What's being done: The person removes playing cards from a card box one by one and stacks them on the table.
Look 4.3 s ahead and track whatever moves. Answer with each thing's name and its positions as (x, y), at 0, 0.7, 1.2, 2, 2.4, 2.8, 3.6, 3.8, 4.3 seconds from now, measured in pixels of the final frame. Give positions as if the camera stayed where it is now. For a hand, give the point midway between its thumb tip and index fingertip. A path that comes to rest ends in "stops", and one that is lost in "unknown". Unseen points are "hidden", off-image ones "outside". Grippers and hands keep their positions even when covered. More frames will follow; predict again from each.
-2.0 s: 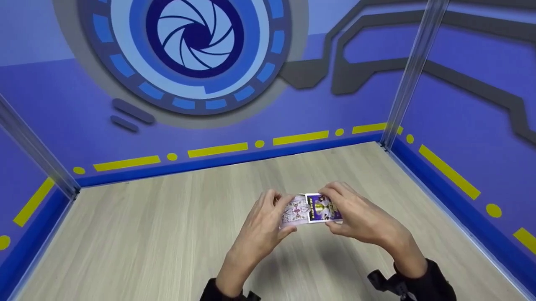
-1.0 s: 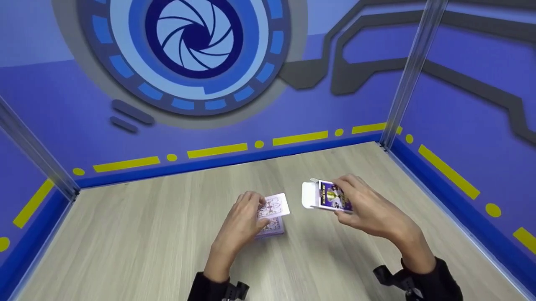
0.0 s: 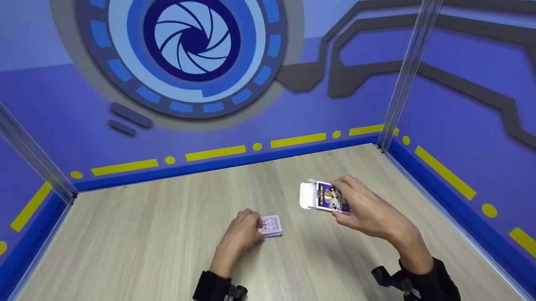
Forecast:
purple card box: (332, 197) (333, 197) (329, 196) (317, 209) (316, 210) (316, 211) (315, 212) (316, 211) (319, 207)
pink-backed playing card: (267, 225) (255, 228) stops
left hand: (264, 235) (267, 221) (285, 205) (304, 214) (298, 212) (299, 213) (296, 214) (292, 210) (282, 205)
right hand: (333, 202) (333, 201) (329, 202) (318, 213) stops

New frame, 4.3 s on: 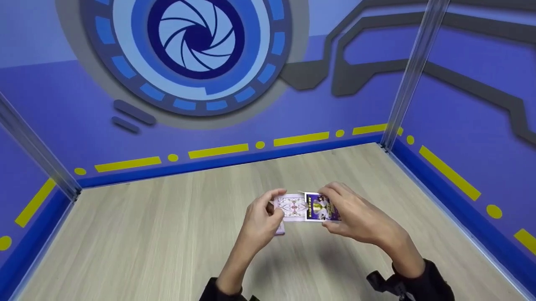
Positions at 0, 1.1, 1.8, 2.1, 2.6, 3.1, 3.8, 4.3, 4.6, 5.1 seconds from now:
purple card box: (322, 207) (323, 206) (338, 192) (340, 190) (340, 191) (340, 192) (340, 193) (339, 191) (336, 193) (323, 203)
pink-backed playing card: (292, 207) (290, 210) (274, 207) (270, 210) (271, 219) (271, 223) (271, 224) (252, 225) stops
left hand: (285, 204) (291, 213) (274, 210) (270, 213) (268, 227) (267, 233) (269, 234) (273, 211) (284, 202) (302, 208)
right hand: (322, 212) (325, 209) (338, 197) (341, 197) (340, 197) (340, 197) (340, 197) (339, 196) (336, 198) (323, 207)

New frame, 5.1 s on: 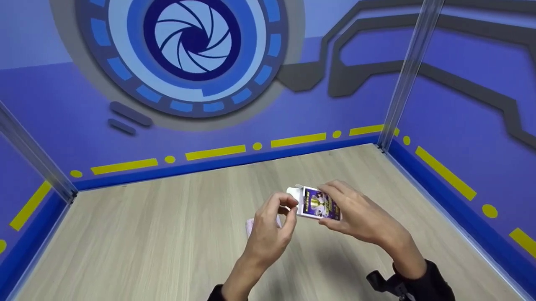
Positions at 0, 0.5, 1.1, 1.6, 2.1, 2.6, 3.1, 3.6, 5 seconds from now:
purple card box: (320, 204) (317, 207) (316, 211) (314, 212) (317, 210) (317, 208) (316, 211) (320, 206) (330, 195)
pink-backed playing card: hidden hidden hidden hidden (289, 208) (285, 206) (286, 212) (286, 208) (268, 215)
left hand: (298, 209) (295, 208) (296, 212) (294, 213) (288, 207) (285, 205) (293, 218) (287, 214) (265, 219)
right hand: (320, 208) (317, 212) (316, 216) (314, 217) (316, 215) (316, 214) (315, 216) (321, 208) (330, 199)

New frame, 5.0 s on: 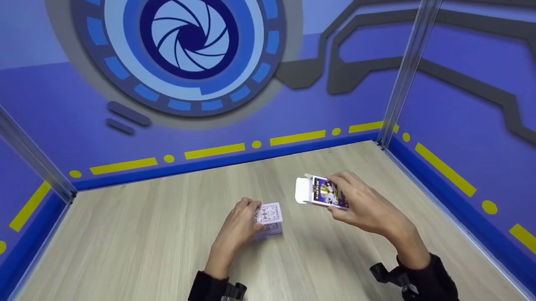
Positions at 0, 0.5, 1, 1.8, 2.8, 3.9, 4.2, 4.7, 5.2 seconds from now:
purple card box: (329, 192) (328, 193) (328, 193) (329, 192) (314, 204) (311, 211) (313, 209) (318, 204) (319, 205)
pink-backed playing card: (266, 214) (270, 220) (269, 224) (254, 225) stops
left hand: (265, 217) (264, 229) (265, 233) (267, 212) (292, 208) (293, 212) (291, 209) (283, 200) (290, 213)
right hand: (329, 197) (329, 197) (328, 198) (329, 196) (315, 210) (312, 215) (314, 214) (318, 210) (319, 210)

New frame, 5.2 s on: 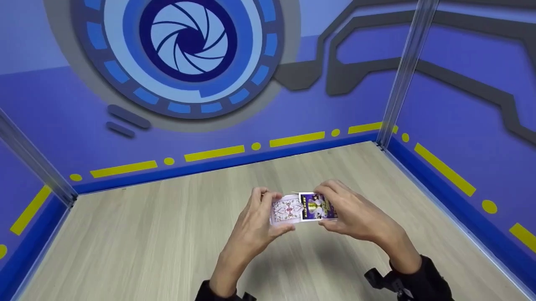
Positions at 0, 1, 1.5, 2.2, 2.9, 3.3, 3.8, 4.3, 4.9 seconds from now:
purple card box: (318, 206) (323, 200) (329, 194) (330, 194) (329, 195) (329, 195) (329, 195) (330, 194) (321, 200)
pink-backed playing card: hidden (264, 205) (255, 207) (262, 215) (266, 223) (269, 225) (257, 227) stops
left hand: (290, 214) (280, 209) (271, 210) (264, 218) (265, 225) (267, 229) (267, 226) (269, 203) (290, 203)
right hand: (319, 211) (324, 203) (330, 199) (331, 198) (330, 199) (330, 199) (330, 199) (331, 199) (321, 203)

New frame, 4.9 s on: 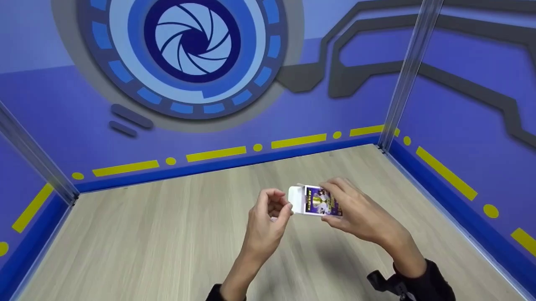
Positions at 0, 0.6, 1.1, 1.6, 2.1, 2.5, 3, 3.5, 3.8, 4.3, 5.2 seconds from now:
purple card box: (322, 201) (316, 208) (314, 212) (314, 212) (316, 210) (317, 208) (318, 210) (320, 204) stops
pink-backed playing card: hidden hidden hidden (291, 208) (291, 210) (287, 210) (288, 214) (280, 206) (272, 204) (269, 208) (268, 220)
left hand: (291, 204) (294, 206) (295, 209) (292, 209) (283, 200) (285, 207) (294, 218) (279, 209) (270, 207) (267, 212) (265, 222)
right hand: (323, 205) (316, 214) (314, 216) (314, 216) (316, 214) (318, 213) (318, 214) (322, 207) stops

